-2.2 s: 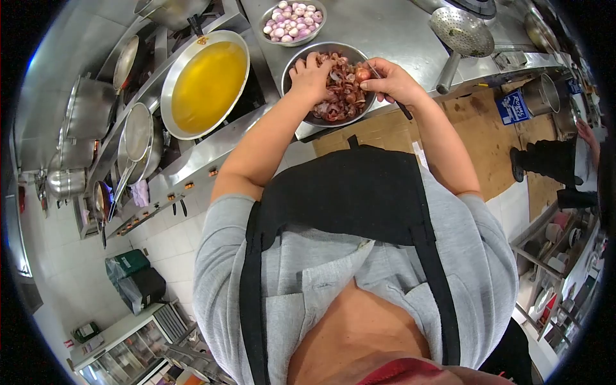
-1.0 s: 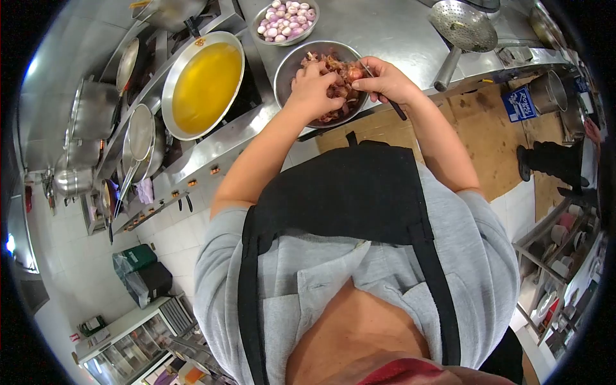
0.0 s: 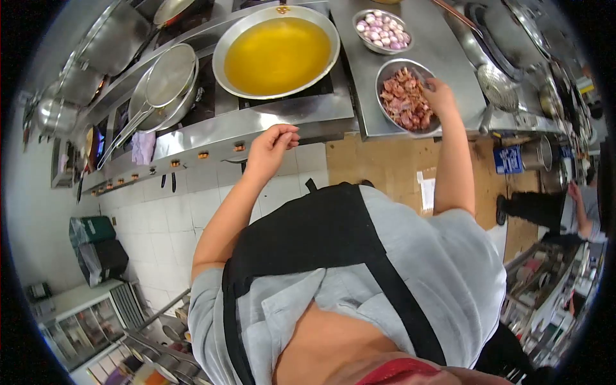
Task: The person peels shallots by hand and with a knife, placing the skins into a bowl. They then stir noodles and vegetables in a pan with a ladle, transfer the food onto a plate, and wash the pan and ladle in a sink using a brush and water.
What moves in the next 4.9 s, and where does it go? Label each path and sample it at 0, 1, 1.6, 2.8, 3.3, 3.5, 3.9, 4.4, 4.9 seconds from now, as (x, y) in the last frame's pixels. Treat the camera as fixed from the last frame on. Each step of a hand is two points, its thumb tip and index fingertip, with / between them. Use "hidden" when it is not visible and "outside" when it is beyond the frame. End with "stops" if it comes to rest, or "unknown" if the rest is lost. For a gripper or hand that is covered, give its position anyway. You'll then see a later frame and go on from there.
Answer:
long steel ladle with wooden grip: hidden hidden hidden (70, 192) (71, 173) (83, 159) (77, 162) (80, 164) (82, 164)
small knife with dark handle: (424, 83) (433, 114) hidden hidden hidden hidden hidden hidden hidden
left hand: (291, 132)/(295, 129) (419, 93)/(416, 81) (174, 198)/(191, 192) (125, 274)/(127, 275) (81, 228)/(87, 225) (73, 207)/(81, 203) (77, 185)/(79, 189) (76, 179)/(78, 183) (75, 182)/(79, 183)
right hand: (427, 88)/(429, 78) (426, 83)/(424, 71) (231, 194)/(214, 182) (95, 250)/(95, 247) (77, 171)/(74, 164) (92, 162)/(89, 154) (82, 185)/(81, 174) (79, 193)/(83, 188) (83, 182)/(83, 173)

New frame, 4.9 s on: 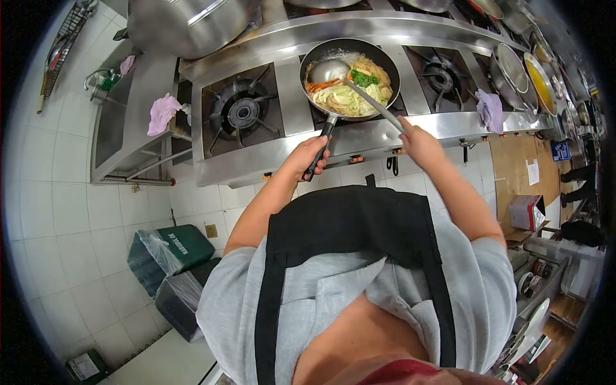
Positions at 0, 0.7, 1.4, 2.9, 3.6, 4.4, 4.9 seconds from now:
long steel ladle with wooden grip: (366, 97) (406, 71) (396, 81) (421, 83) (419, 122) (427, 97) (407, 116)
left hand: (326, 134)/(330, 139) (335, 135)/(340, 140) (345, 125)/(356, 136) (330, 130)/(338, 142) (339, 141)/(339, 144) (339, 141)/(340, 142) (338, 137)/(341, 138)
right hand: (403, 133)/(402, 115) (434, 134)/(433, 122) (414, 129)/(416, 106) (427, 143)/(430, 135) (474, 148)/(472, 138) (469, 146)/(468, 129) (449, 168)/(447, 151)

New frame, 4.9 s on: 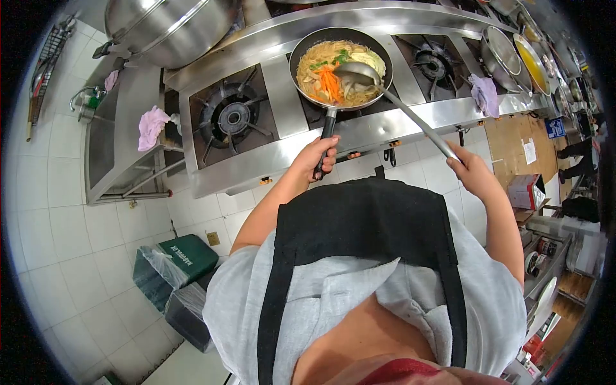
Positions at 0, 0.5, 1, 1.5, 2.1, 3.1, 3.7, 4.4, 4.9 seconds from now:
long steel ladle with wooden grip: (404, 109) (432, 102) (553, 180) (572, 128) (555, 100) (556, 68) (400, 98) (410, 83) (386, 86)
left hand: (335, 137)/(337, 137) (320, 124)/(338, 137) (317, 176)/(311, 179) (323, 195)/(315, 197) (360, 188)/(353, 195) (352, 189)/(346, 190) (307, 204)/(305, 203) (302, 148)/(325, 152) (330, 134)/(339, 136)
right hand: (451, 160)/(448, 143) (447, 161)/(437, 150) (533, 212)/(530, 196) (563, 146)/(560, 132) (550, 101)/(550, 106) (558, 88)/(552, 82) (437, 133)/(426, 127) (443, 132)/(438, 119) (420, 127)/(412, 111)

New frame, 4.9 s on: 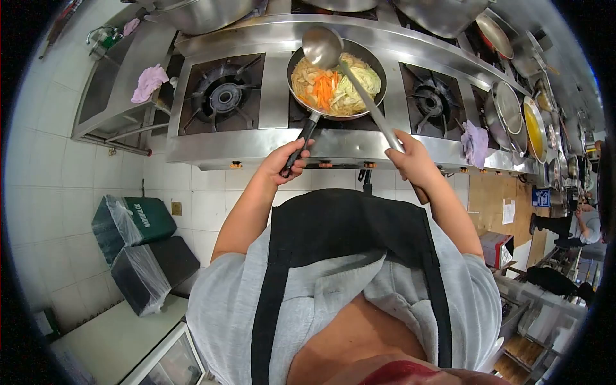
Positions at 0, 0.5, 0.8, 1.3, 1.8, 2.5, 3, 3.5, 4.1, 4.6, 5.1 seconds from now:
red and black frying pan: (337, 79) (335, 79) (333, 88) (333, 86) (340, 92) (528, 158) (527, 293) (519, 332) (510, 347) (507, 350) (500, 356)
long steel ladle with wooden grip: (368, 104) (400, 99) (395, 102) (395, 108) (412, 131) (550, 279) (515, 338) (504, 350) (495, 354) (493, 358) (490, 361)
left hand: (301, 136)/(311, 140) (326, 140)/(323, 146) (328, 155)/(328, 157) (309, 149)/(315, 152) (320, 147)/(306, 154) (503, 233)/(503, 238) (520, 299)/(518, 300) (522, 319)/(520, 318) (513, 334)/(513, 332) (510, 337)/(510, 336) (507, 335)/(508, 333)
right hand: (389, 151)/(388, 134) (422, 160)/(422, 136) (419, 146)/(418, 120) (458, 134)/(435, 115) (421, 179)/(427, 159) (513, 306)/(522, 298) (493, 350)/(501, 351) (490, 350)/(493, 354) (490, 351)/(488, 356) (487, 354)/(486, 360) (482, 358)/(482, 363)

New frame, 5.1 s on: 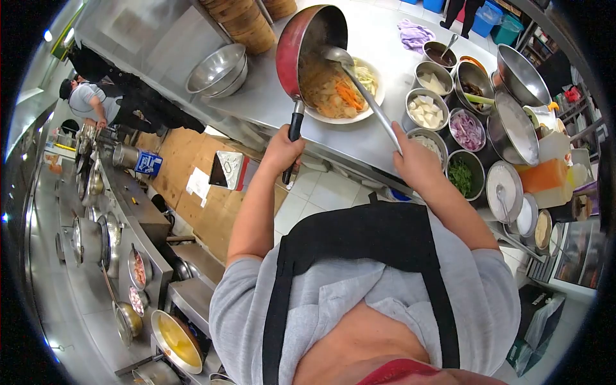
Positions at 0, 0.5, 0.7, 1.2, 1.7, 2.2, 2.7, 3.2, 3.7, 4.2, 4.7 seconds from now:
red and black frying pan: (312, 56) (311, 54) (312, 55) (308, 49) (298, 46) (294, 45) (290, 42) (275, 45) (247, 87) (293, 297) outside
long steel ladle with wooden grip: (372, 102) (382, 105) (385, 104) (372, 100) (375, 102) (379, 108) (385, 100) (377, 103) (325, 123) (308, 305) outside
left hand: (305, 138)/(299, 136) (299, 137)/(295, 134) (302, 139)/(296, 136) (301, 135)/(295, 130) (297, 129)/(293, 126) (292, 128)/(288, 125) (287, 127)/(283, 122) (284, 128)/(281, 124) (260, 167)/(265, 163) (341, 345)/(342, 344) outside
right hand: (399, 153)/(396, 123) (415, 149)/(408, 122) (415, 142)/(410, 117) (408, 143)/(399, 116) (415, 149)/(405, 125) (426, 150)/(410, 128) (424, 161)/(417, 127) (405, 164)/(406, 129) (397, 180)/(378, 134) (345, 288)/(322, 278) outside

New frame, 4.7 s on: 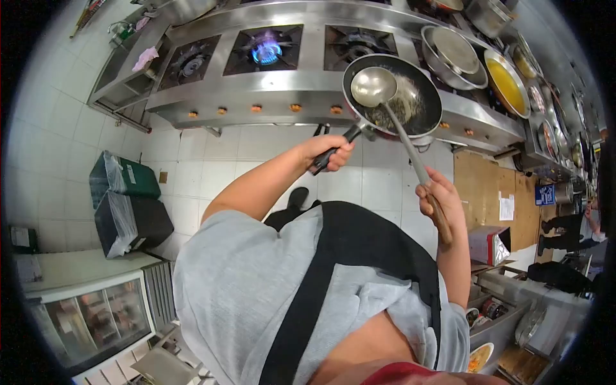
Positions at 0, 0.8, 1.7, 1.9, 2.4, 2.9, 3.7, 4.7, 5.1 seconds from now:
red and black frying pan: (393, 96) (365, 35) (365, 35) (366, 35) (274, 23) (108, 93) (87, 86) (129, 66) (136, 61)
long steel ladle with wooden grip: (406, 144) (341, 41) (354, 44) (369, 47) (301, 23) (115, 78) (91, 83) (108, 64) (115, 62)
left hand: (351, 142)/(346, 145) (263, 118)/(272, 119) (318, 57)/(336, 74) (346, 53)/(346, 63) (245, 79)/(242, 81) (110, 143)/(112, 141) (82, 109)/(84, 111) (117, 70)/(118, 72) (123, 79)/(124, 81)
right hand: (429, 179)/(420, 166) (347, 55)/(343, 60) (354, 56)/(347, 60) (370, 62)/(365, 64) (317, 72)/(315, 66) (129, 95)/(130, 95) (99, 87)/(99, 89) (109, 68)/(110, 68) (114, 67)/(115, 67)

